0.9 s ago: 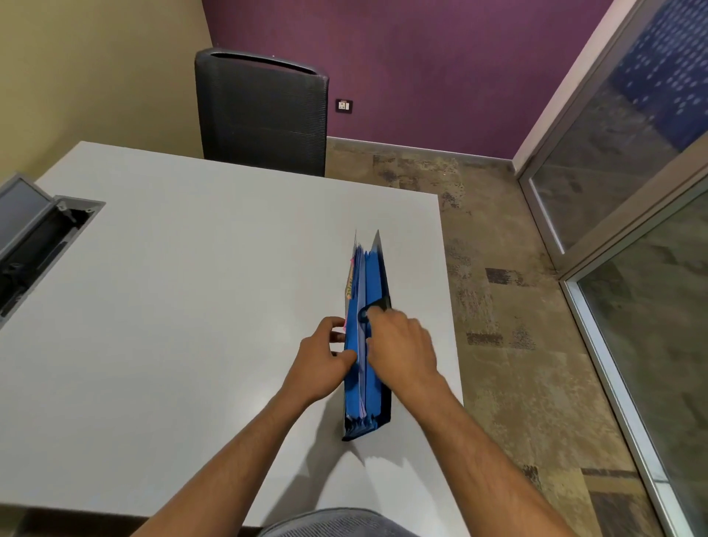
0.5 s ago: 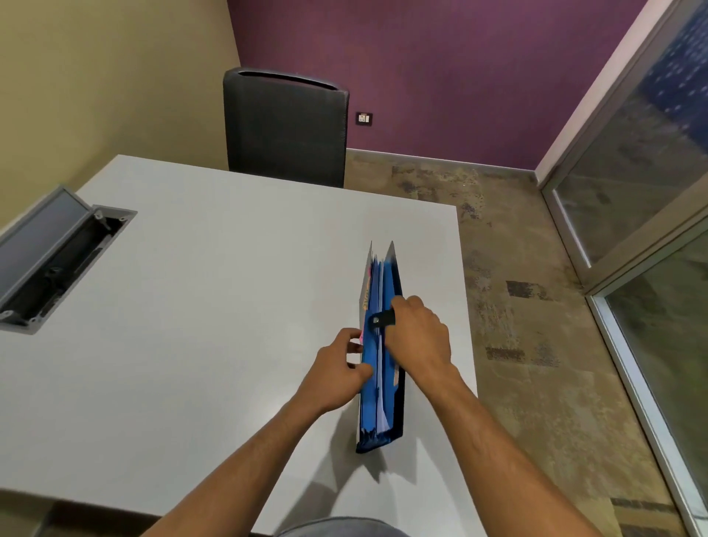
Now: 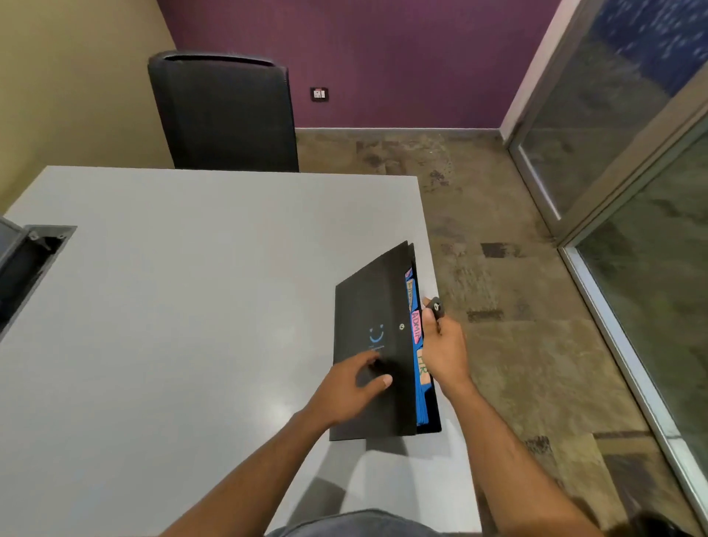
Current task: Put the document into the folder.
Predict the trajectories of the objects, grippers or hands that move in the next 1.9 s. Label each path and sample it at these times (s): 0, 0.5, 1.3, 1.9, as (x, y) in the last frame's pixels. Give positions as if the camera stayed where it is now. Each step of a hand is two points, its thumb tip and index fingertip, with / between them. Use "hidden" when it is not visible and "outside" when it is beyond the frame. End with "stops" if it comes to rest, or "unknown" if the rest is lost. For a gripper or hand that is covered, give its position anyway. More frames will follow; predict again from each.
black expanding folder with blue pockets: (379, 343) (388, 355) (375, 349) (375, 349)
left hand: (389, 374)/(382, 350) (365, 382)/(359, 362) (355, 371)/(354, 352) (355, 373)/(353, 347)
right hand: (425, 307)/(414, 316) (440, 340)/(433, 339) (404, 367)/(418, 346) (404, 366)/(415, 348)

